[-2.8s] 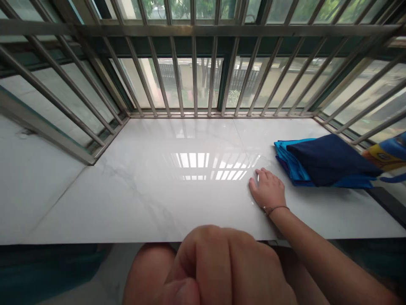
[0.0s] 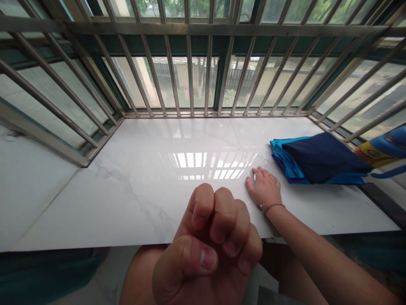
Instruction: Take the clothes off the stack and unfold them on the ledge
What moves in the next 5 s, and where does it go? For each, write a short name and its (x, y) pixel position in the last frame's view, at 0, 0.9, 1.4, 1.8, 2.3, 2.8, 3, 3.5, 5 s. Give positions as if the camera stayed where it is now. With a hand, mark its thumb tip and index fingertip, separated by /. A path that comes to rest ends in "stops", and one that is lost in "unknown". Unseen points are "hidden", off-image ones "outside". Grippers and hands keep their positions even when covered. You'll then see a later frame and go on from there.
navy garment with patterned trim: (325, 158) (325, 158) (325, 158) (325, 158) (325, 158) (325, 158) (325, 158) (325, 158) outside
right hand: (249, 177)/(253, 170) (249, 177)/(252, 170) (249, 177)/(252, 169) (249, 177)/(252, 170) (249, 177)/(253, 170) (249, 177)/(252, 170) (249, 177)/(252, 170) (250, 178)/(251, 170) (283, 157)/(279, 161)

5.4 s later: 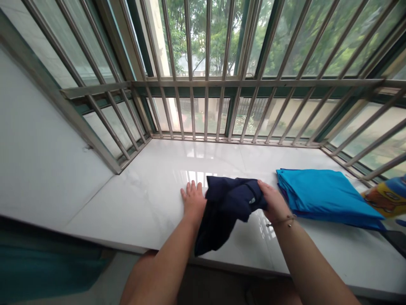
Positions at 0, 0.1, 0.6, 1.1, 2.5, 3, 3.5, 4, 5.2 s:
navy garment with patterned trim: (228, 203) (240, 206) (234, 199) (221, 174) (207, 175) (206, 182) (202, 184) (231, 170) (219, 172)
left hand: (205, 192)/(200, 184) (205, 192)/(200, 184) (204, 188)/(200, 185) (203, 168)/(202, 178) unknown
right hand: (256, 178)/(250, 184) (259, 185)/(259, 186) (235, 196)/(236, 184) (225, 171)/(226, 164) (228, 169)/(230, 170) (244, 186)/(231, 194) (219, 182)/(216, 176) (252, 150)/(249, 159) unknown

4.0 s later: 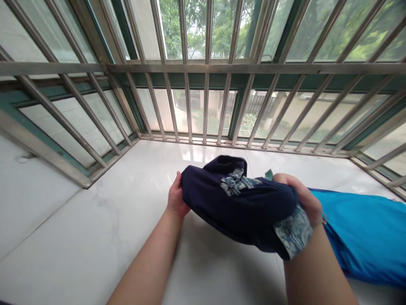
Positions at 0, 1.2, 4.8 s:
navy garment with patterned trim: (241, 203) (221, 194) (144, 185)
bright blue shirt: (365, 230) (365, 230) (220, 174)
left hand: (180, 171)/(194, 169) (178, 171)/(188, 168) (199, 174)/(195, 175)

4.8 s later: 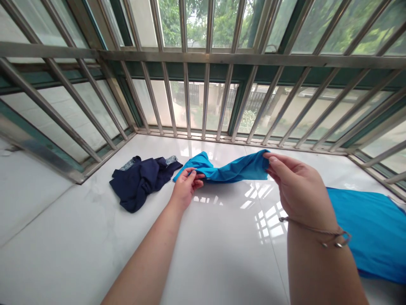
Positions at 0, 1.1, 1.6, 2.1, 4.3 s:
bright blue shirt: (219, 170) (228, 193) (237, 189) (232, 211) (177, 171)
left hand: (198, 170)/(194, 171) (212, 185)/(212, 185) (178, 165)/(175, 167) (184, 166)/(183, 168) (157, 168)/(172, 161)
right hand: (271, 156)/(264, 154) (247, 193)/(254, 183) (275, 185)/(269, 187) (278, 160)/(287, 148) (213, 189)/(210, 191)

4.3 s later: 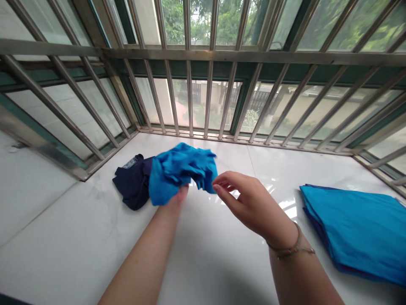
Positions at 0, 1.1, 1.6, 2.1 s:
bright blue shirt: (180, 169) (137, 168) stops
bright blue shirt: (358, 229) (358, 229) (339, 218) (244, 189)
left hand: (159, 166)/(174, 159) (172, 164)/(181, 165) (184, 163)/(192, 167) (195, 164)/(202, 169)
right hand: (216, 187)/(213, 189) (282, 182)/(293, 192) (261, 167)/(254, 171) (285, 152)/(279, 143)

